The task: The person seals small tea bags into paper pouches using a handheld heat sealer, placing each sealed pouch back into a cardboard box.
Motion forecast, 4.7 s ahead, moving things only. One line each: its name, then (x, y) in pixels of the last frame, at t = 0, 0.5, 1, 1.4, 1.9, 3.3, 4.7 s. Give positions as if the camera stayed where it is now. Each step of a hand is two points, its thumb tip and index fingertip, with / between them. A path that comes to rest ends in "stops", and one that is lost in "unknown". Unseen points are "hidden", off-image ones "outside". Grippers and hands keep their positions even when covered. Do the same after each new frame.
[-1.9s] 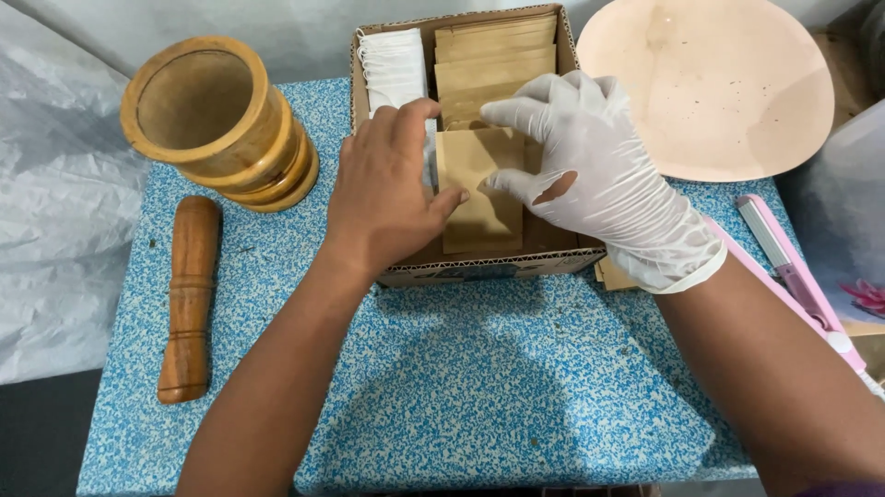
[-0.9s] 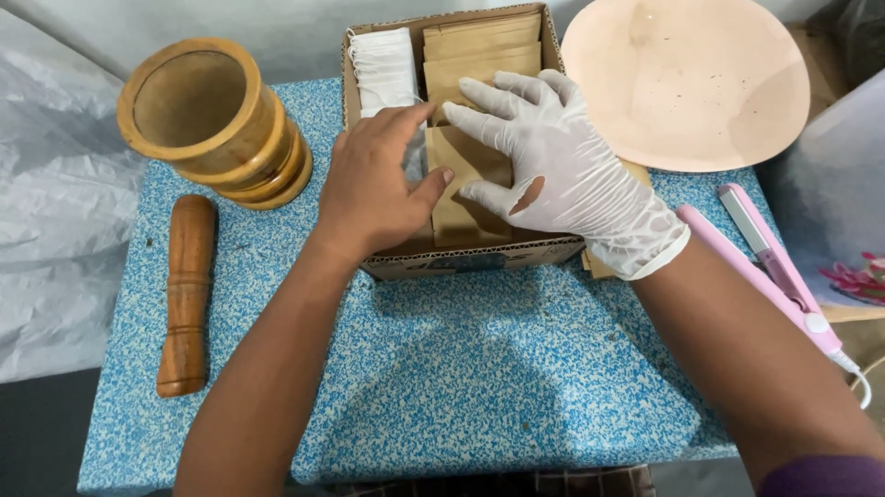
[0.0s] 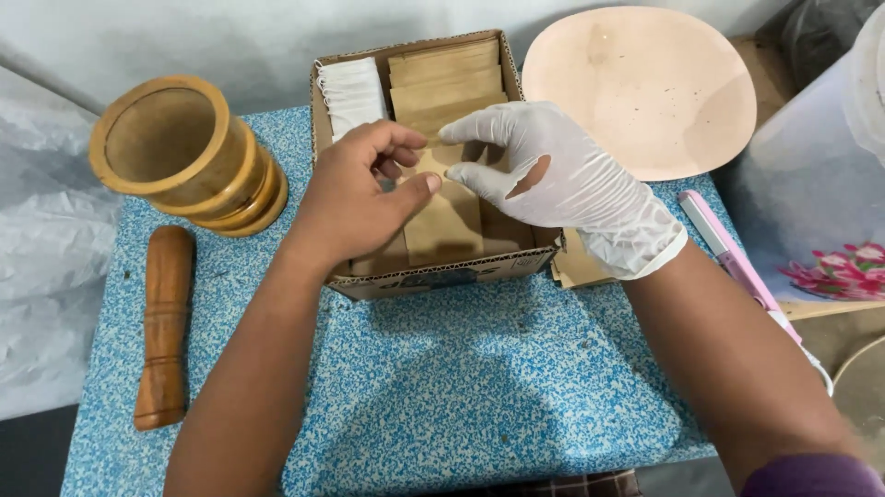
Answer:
pink handheld heat sealer: (741, 269) (741, 269) (736, 249) (743, 265) (774, 182) (462, 124) (449, 155)
brown paper pouch: (442, 211) (442, 211) (442, 211) (442, 211) (442, 211) (424, 188) (419, 195)
left hand: (435, 181)/(427, 150) (533, 167)/(536, 132) (673, 236)/(709, 194) (701, 245)/(751, 220) (654, 197)/(679, 141) (393, 171)/(380, 175) (401, 178)/(385, 172)
right hand: (456, 168)/(443, 140) (565, 172)/(547, 119) (681, 281)/(703, 224) (698, 278)/(725, 258) (717, 200)/(710, 152) (458, 141)/(462, 91) (447, 167)/(446, 119)

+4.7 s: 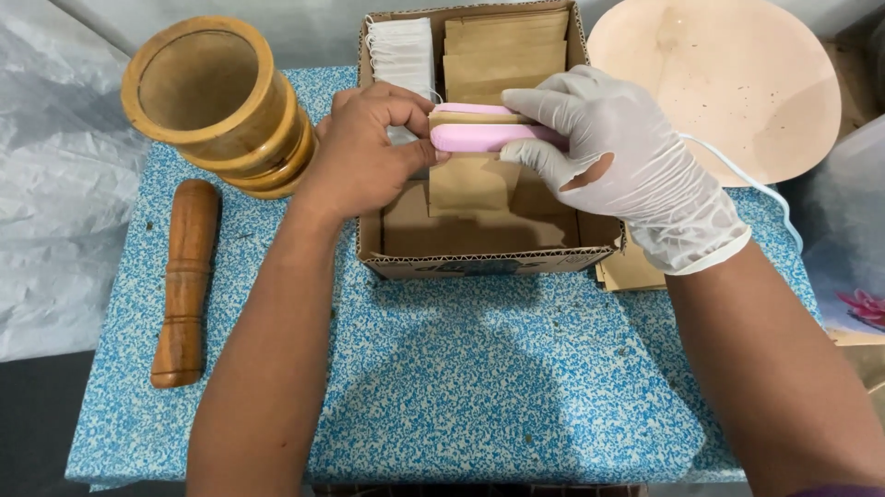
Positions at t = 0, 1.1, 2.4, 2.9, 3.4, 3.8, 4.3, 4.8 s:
left hand: (449, 154)/(434, 145) (450, 153)/(435, 146) (472, 125)/(460, 69) (479, 159)/(469, 87) (479, 162)/(469, 126) (493, 183)/(477, 112) (506, 177)/(463, 132) (486, 176)/(468, 136)
right hand: (505, 146)/(509, 94) (501, 137)/(513, 107) (484, 122)/(554, 150) (495, 117)/(545, 147) (488, 124)/(541, 148) (490, 122)/(536, 143) (489, 129)/(539, 151) (502, 124)/(542, 158)

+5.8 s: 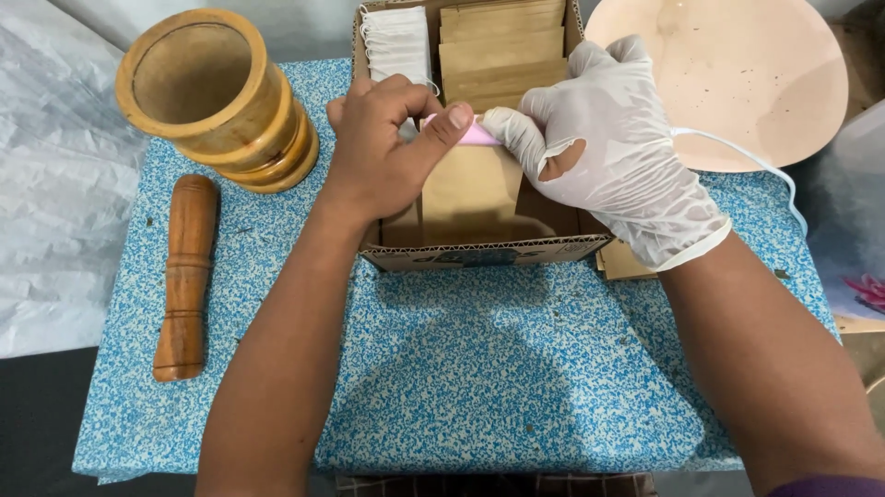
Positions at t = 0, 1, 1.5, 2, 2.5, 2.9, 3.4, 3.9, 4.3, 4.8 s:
pink handheld heat sealer: (512, 128) (507, 110) stops
brown paper pouch: (470, 182) (455, 171) (460, 172) stops
left hand: (467, 114)/(443, 142) (454, 97)/(432, 118) (452, 94)/(436, 120) (446, 92)/(434, 130) (447, 92)/(437, 128) stops
right hand: (491, 118)/(539, 137) (472, 123)/(458, 33) (473, 120)/(463, 30) (473, 134)/(468, 34) (467, 137)/(468, 33) (466, 147)/(470, 30) stops

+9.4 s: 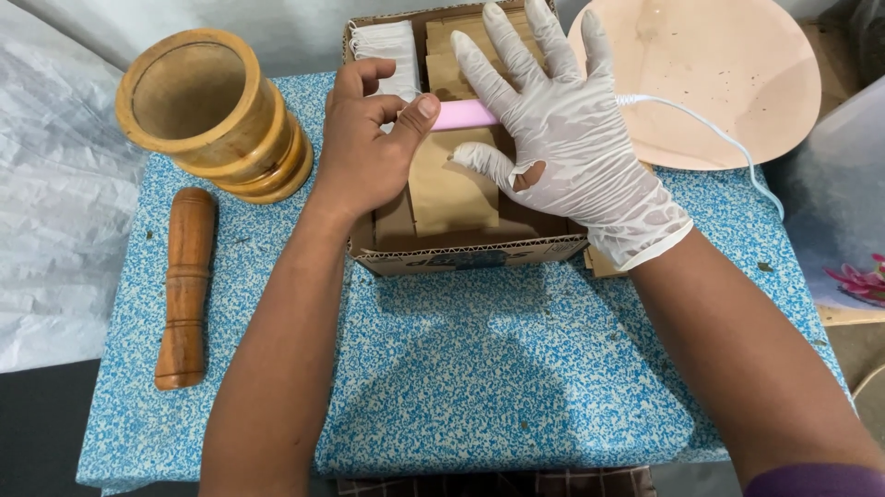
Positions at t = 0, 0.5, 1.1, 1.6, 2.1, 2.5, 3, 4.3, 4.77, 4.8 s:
pink handheld heat sealer: (492, 112) (492, 112) (499, 113) (527, 95) (561, 92) (772, 135) (790, 234) (756, 224) stops
brown paper pouch: (454, 179) (453, 179) (453, 179) (460, 195) (465, 193) (465, 193) (465, 193) (465, 193) (458, 191) (458, 190)
left hand: (431, 99)/(428, 127) (430, 100)/(425, 130) (443, 109)/(416, 135) (465, 180)/(438, 112) (472, 111)/(461, 42) (651, 152)/(662, 77) (719, 215)/(732, 179) (442, 152)/(413, 82) (443, 212)/(403, 135) (441, 215)/(403, 137)
right hand: (451, 154)/(455, 40) (451, 156)/(455, 44) (469, 121)/(481, 85) (490, 124)/(504, 60) (509, 145)/(523, 53) (662, 175)/(719, 114) (716, 255)/(769, 225) (481, 158)/(482, 88) (448, 183)/(443, 128) (449, 182)/(444, 129)

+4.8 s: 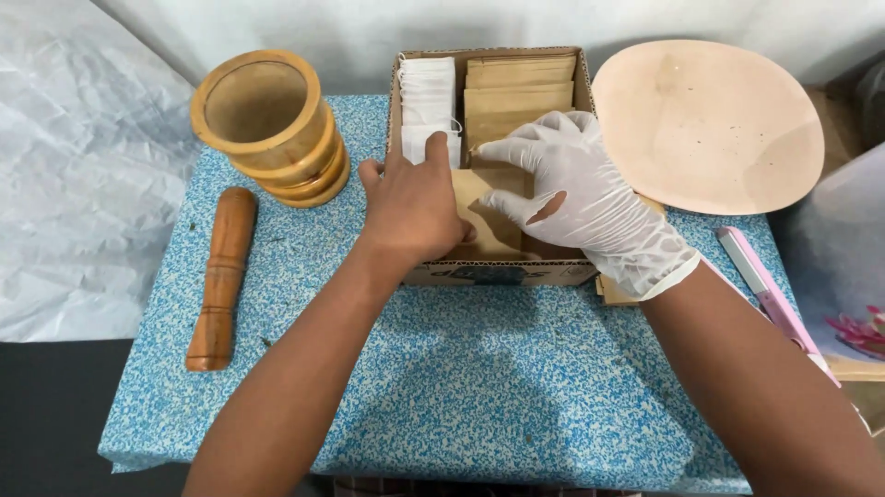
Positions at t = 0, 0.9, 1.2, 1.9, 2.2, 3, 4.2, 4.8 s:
brown paper pouch: (485, 211) (513, 204) (492, 200) (504, 186) (503, 196) (510, 199) (519, 197) (519, 197)
white tea bag: (423, 142) (423, 142) (423, 142) (423, 142) (423, 142) (423, 142) (441, 152) (436, 141)
left hand: (469, 232)/(441, 159) (484, 213)/(487, 182) (470, 204)/(480, 173) (481, 182)/(480, 168) (479, 195)/(469, 164) (478, 192)/(463, 166) (424, 137)/(424, 121) (405, 102)/(406, 116)
right hand: (480, 203)/(480, 155) (554, 210)/(539, 164) (526, 215)/(533, 179) (537, 193)/(551, 168) (546, 201)/(558, 169) (532, 200)/(574, 156) (457, 152)/(471, 123) (459, 139)/(458, 110)

